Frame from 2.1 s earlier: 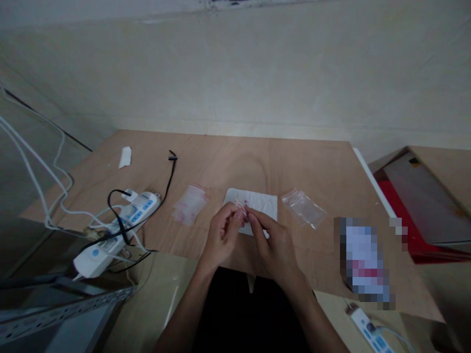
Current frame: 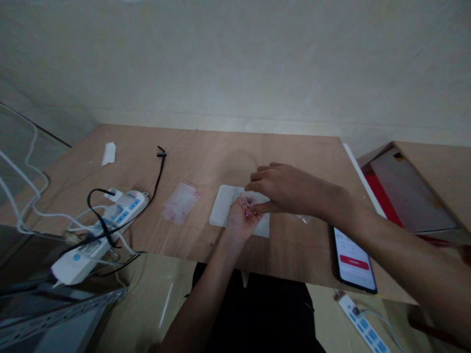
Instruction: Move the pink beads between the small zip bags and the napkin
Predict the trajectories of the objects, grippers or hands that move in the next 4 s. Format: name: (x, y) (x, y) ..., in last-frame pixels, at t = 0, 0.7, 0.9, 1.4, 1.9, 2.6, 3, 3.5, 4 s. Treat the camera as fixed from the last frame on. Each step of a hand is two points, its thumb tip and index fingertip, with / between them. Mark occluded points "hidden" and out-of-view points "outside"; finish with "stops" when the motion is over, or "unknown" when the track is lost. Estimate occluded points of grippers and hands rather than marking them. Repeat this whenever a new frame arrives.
small clear zip bag: (255, 200) (290, 195) (287, 195) (299, 205) stops
small clear zip bag: hidden hidden hidden (187, 196) (184, 195) (178, 200) (191, 203) (240, 217) (256, 225)
pink beads: (248, 210) (238, 205) stops
left hand: (248, 192)/(249, 200) (247, 193)/(244, 196) (216, 187)/(214, 191) (190, 184)/(189, 193) (190, 190)/(188, 202) (172, 192)/(175, 202) (202, 205)/(200, 215) (229, 218)/(226, 234) (240, 221)/(235, 239)
right hand: (255, 204)/(253, 196) (287, 199)/(296, 186) (287, 200)/(298, 187) (296, 201)/(311, 184) (265, 200)/(260, 196) (189, 180)/(186, 182) (194, 198)/(189, 198) (245, 216)/(238, 219) (242, 248)/(242, 198)

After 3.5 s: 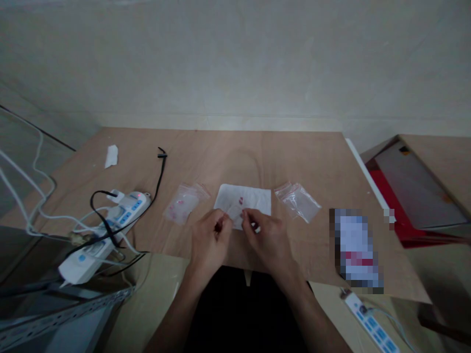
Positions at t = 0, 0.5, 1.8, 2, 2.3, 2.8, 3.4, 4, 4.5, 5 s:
small clear zip bag: (235, 216) (250, 223) (227, 219) (223, 221) (293, 190) (283, 195) (289, 204) stops
small clear zip bag: hidden hidden hidden hidden hidden hidden (193, 196) (185, 198) (203, 207) (236, 217)
left hand: (228, 217)/(225, 233) (239, 220)/(234, 238) (250, 197)/(245, 204) (245, 198)/(245, 200) (242, 188)/(241, 198) (243, 192)/(240, 195) (207, 187)/(195, 195) (182, 193)/(186, 198) (207, 206)/(203, 205) (224, 216)/(224, 216)
right hand: (245, 215)/(237, 218) (241, 247)/(240, 197) (251, 212)/(253, 214) (250, 210)/(248, 206) (294, 186)/(309, 168) (287, 203)/(297, 191) (291, 203)/(302, 190) (233, 198)/(224, 196) (207, 205)/(201, 210) (226, 242)/(226, 197)

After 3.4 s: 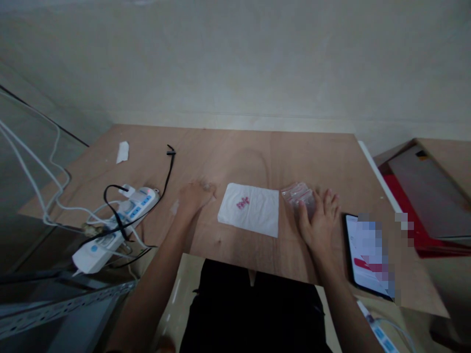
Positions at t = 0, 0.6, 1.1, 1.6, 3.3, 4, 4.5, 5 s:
small clear zip bag: (202, 193) (195, 195) (213, 205) (248, 215) (258, 211) (295, 196) (300, 198) (300, 198)
left hand: (216, 185)/(203, 192) (193, 190)/(196, 195) (218, 203)/(214, 203) (235, 214)/(235, 214) unknown
right hand: (301, 204)/(313, 192) (244, 197)/(235, 195) (218, 202)/(211, 207) (237, 240)/(238, 195) (259, 213)/(259, 207) (297, 202)/(303, 190) (298, 202)/(313, 188) (304, 201)/(315, 189)

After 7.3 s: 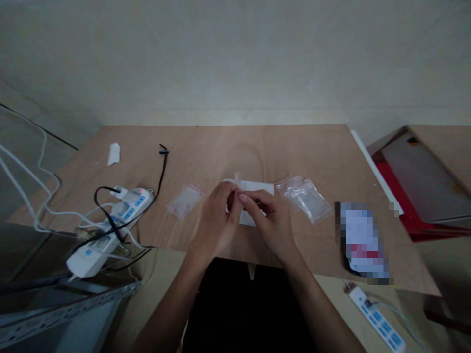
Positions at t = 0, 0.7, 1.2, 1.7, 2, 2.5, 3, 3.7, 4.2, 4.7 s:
small clear zip bag: (237, 190) (266, 209) (271, 201) (245, 208) (242, 188) (290, 187) (291, 191) stops
small clear zip bag: hidden hidden hidden hidden hidden hidden hidden (194, 191) (180, 195) (185, 193)
left hand: (236, 192)/(237, 199) (255, 213)/(255, 227) (233, 193)/(237, 209) (260, 188)/(263, 199) (249, 188)/(250, 197) (254, 186)/(252, 189) (200, 178)/(197, 190) (201, 186)/(193, 194) (184, 191)/(179, 203) (195, 190)/(181, 202)
right hand: (246, 197)/(240, 196) (262, 228)/(263, 191) (260, 216)/(257, 193) (261, 207)/(260, 207) (265, 199)/(258, 180) (295, 197)/(301, 183) (296, 197)/(306, 181) (299, 197)/(309, 184) (298, 199)/(303, 184) (223, 191)/(216, 193)

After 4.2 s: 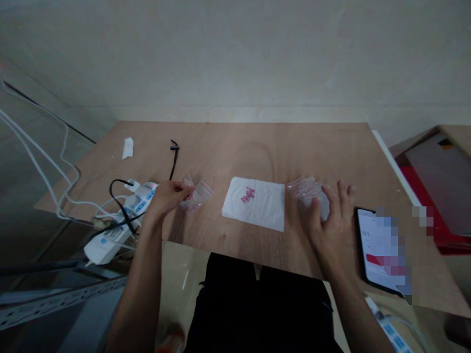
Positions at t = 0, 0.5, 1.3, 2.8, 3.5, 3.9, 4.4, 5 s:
small clear zip bag: (190, 190) (195, 189) (265, 216) (278, 195) (303, 190) (330, 205) stops
small clear zip bag: hidden hidden (196, 193) (196, 193) (196, 193) (203, 186) (196, 190) (250, 216)
left hand: (194, 186)/(189, 198) (205, 187)/(191, 198) (258, 221)/(252, 236) unknown
right hand: (312, 200)/(318, 185) (234, 189)/(227, 190) (273, 226)/(264, 201) (280, 206)/(276, 185) (308, 198)/(313, 183) (321, 198)/(336, 178) (331, 209)/(325, 195) (254, 221)/(240, 215)

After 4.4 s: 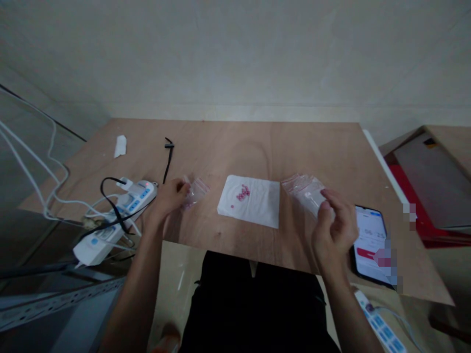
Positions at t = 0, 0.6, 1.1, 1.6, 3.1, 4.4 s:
small clear zip bag: (191, 188) (245, 211) (249, 206) (264, 212) (272, 191) (302, 187)
small clear zip bag: hidden (192, 194) (192, 194) (192, 194) (192, 194) (198, 186)
left hand: (188, 184)/(187, 193) (247, 202)/(245, 216) (255, 212)/(257, 221) (252, 218)/(247, 233) (260, 188)/(266, 197) (202, 182)/(195, 191)
right hand: (323, 205)/(318, 192) (248, 217)/(235, 211) (256, 220)/(249, 213) (274, 221)/(272, 202) (270, 207)/(268, 194) (305, 195)/(322, 181)

